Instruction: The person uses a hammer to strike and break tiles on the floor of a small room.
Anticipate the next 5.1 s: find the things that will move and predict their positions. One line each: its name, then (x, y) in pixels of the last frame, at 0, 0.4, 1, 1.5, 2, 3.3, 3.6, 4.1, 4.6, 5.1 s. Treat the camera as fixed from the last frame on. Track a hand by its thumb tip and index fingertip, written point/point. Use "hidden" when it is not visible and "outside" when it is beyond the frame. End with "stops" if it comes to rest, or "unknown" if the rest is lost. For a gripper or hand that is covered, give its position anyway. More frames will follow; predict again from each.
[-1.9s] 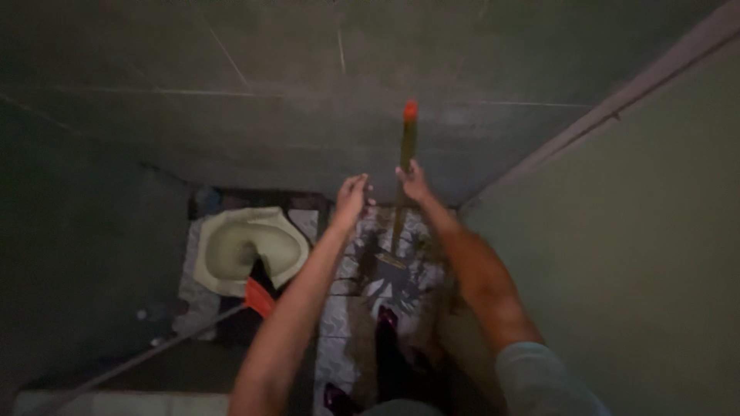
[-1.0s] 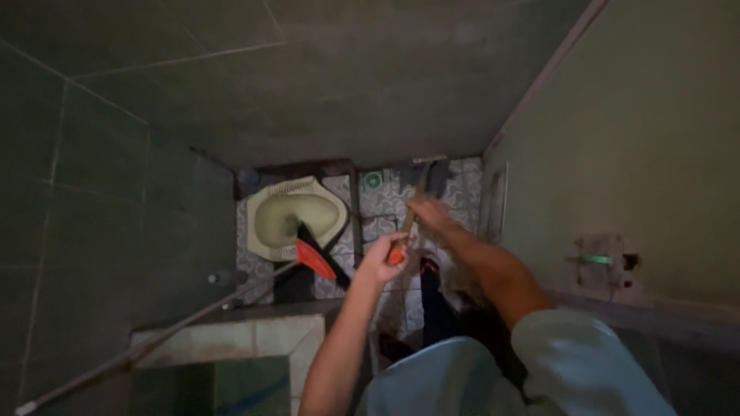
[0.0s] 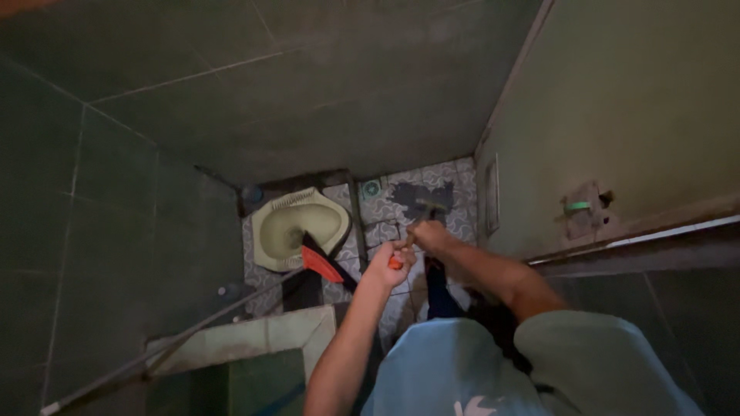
mop with yellowish handle and grey head: (422, 220) (430, 196) (424, 195) (415, 218) (435, 189) (430, 188) (429, 200) (425, 203) (430, 201) (429, 208)
left hand: (403, 241)/(403, 246) (417, 225)/(417, 231) (402, 222)/(406, 227) (385, 249)/(386, 255) (412, 226)/(414, 231) (411, 222)/(410, 226) (400, 239)/(398, 244) (400, 235)/(399, 241) (414, 239)/(415, 246) (424, 239)/(422, 245)
right hand: (413, 238)/(410, 237) (429, 220)/(423, 208) (417, 213)/(411, 207) (405, 236)/(401, 234) (431, 210)/(426, 206) (418, 213)/(416, 208) (410, 234)/(411, 228) (413, 217)/(412, 221) (420, 210)/(415, 215) (426, 215)/(423, 222)

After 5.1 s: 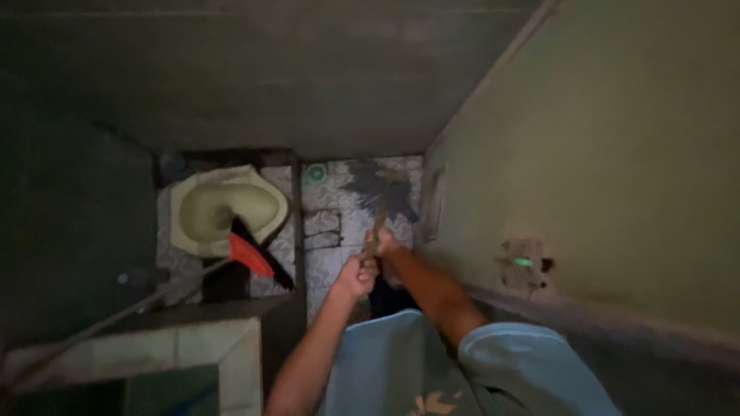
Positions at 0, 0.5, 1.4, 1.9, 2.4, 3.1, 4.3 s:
mop with yellowish handle and grey head: (380, 216) (372, 219) (359, 216) (379, 228) (398, 199) (354, 213) (370, 212)
left hand: (372, 250)/(370, 257) (354, 258)/(355, 260) (350, 248)/(350, 252) (371, 259)/(370, 262) (382, 239)/(380, 242) (344, 250)/(343, 255) (354, 248)/(356, 255)
right hand: (376, 220)/(373, 227) (364, 224)/(357, 232) (357, 208)/(351, 221) (374, 230)/(372, 236) (387, 210)/(385, 213) (346, 218)/(347, 226) (359, 218)/(361, 229)

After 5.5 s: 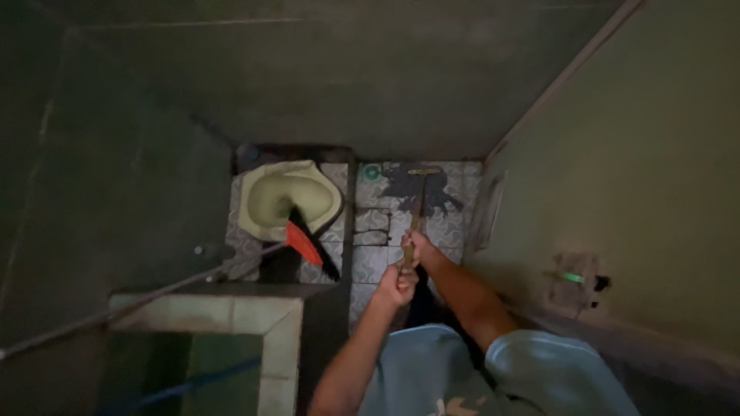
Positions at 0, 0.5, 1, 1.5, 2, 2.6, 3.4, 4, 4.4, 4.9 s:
mop with yellowish handle and grey head: (416, 214) (416, 223) (403, 216) (412, 223) (428, 251) (424, 229) (422, 226) (426, 227) (420, 225) (422, 235)
left hand: (408, 254)/(411, 258) (404, 258)/(406, 262) (391, 248)/(397, 248) (399, 267)/(399, 273) (426, 295)/(429, 298) (421, 279)/(421, 286) (418, 282)/(419, 286) (429, 276)/(429, 277) (401, 286)/(398, 286) (421, 284)/(422, 287)
right hand: (402, 224)/(404, 231) (401, 233)/(402, 236) (393, 222)/(394, 231) (401, 236)/(403, 236) (418, 257)/(419, 258) (416, 237)/(416, 238) (412, 227)/(410, 230) (414, 244)/(418, 251) (398, 248)/(404, 251) (408, 256)/(414, 261)

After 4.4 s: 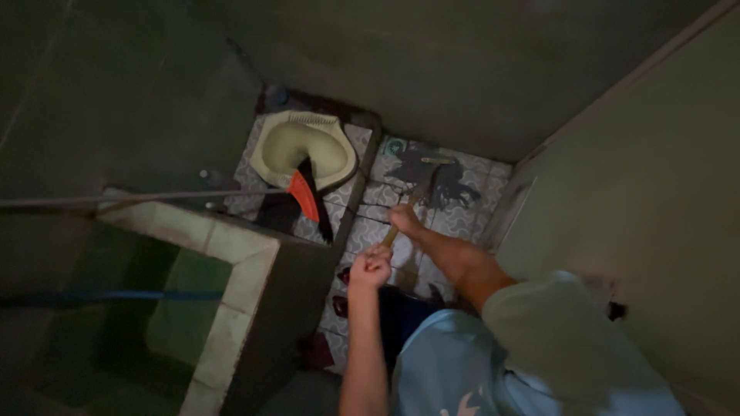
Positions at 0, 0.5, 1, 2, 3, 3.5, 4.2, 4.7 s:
left hand: (375, 251)/(372, 250) (397, 256)/(397, 259) (396, 256)/(396, 256) (396, 251)/(396, 251) (388, 250)/(394, 250) (382, 257)/(382, 265) (370, 258)/(369, 268) (380, 256)/(380, 260)
right hand: (386, 215)/(392, 219) (393, 224)/(398, 232) (389, 220)/(393, 230) (395, 213)/(400, 224) (391, 214)/(398, 222) (391, 222)/(396, 229) (382, 215)/(389, 224) (395, 235)/(394, 237)

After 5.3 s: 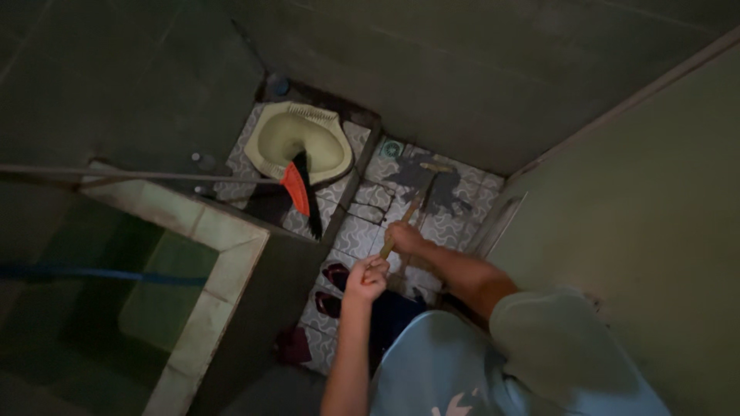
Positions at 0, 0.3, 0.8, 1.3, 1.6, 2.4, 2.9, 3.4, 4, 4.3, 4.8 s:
mop with yellowish handle and grey head: (414, 206) (412, 207) (415, 200) (427, 198) (423, 204) (426, 198) (418, 201) (415, 200) (418, 183) (414, 182) (415, 189)
left hand: (374, 253)/(371, 261) (376, 254)/(372, 260) (379, 255)/(379, 261) (391, 253)/(391, 256) (389, 251)/(390, 253) (388, 254)/(386, 260) (380, 255)/(377, 263) (384, 249)/(381, 257) (381, 247)/(378, 253) (387, 231)/(384, 240) (382, 224)/(377, 233)
right hand: (387, 246)/(385, 244) (384, 242)/(390, 239) (386, 241)/(392, 239) (394, 237)/(401, 237) (392, 239)/(400, 237) (395, 239)/(401, 238) (390, 243)/(396, 240) (389, 238)/(397, 237) (393, 230)/(398, 228) (389, 226)/(394, 221) (386, 225)/(394, 222)

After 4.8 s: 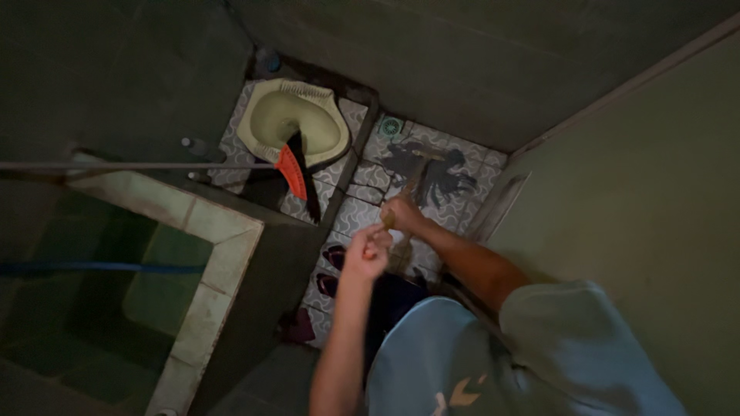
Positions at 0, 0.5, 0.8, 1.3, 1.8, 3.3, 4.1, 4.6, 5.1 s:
mop with yellowish handle and grey head: (410, 185) (408, 193) (410, 191) (406, 183) (408, 180) (405, 187) (400, 198) (404, 170) (408, 170)
left hand: (377, 224)/(372, 232) (381, 238)/(375, 247) (379, 244)/(375, 250) (382, 241)/(376, 252) (385, 235)/(378, 245) (374, 239)/(371, 245) (380, 249)/(376, 252) (383, 223)/(379, 229) (383, 217)/(379, 222)
right hand: (382, 222)/(390, 218) (382, 231)/(388, 229) (384, 234)/(389, 231) (385, 230)/(390, 228) (387, 227)/(392, 224) (379, 229)/(386, 227) (372, 231)/(382, 239) (382, 209)/(384, 208) (380, 211)/(386, 208)

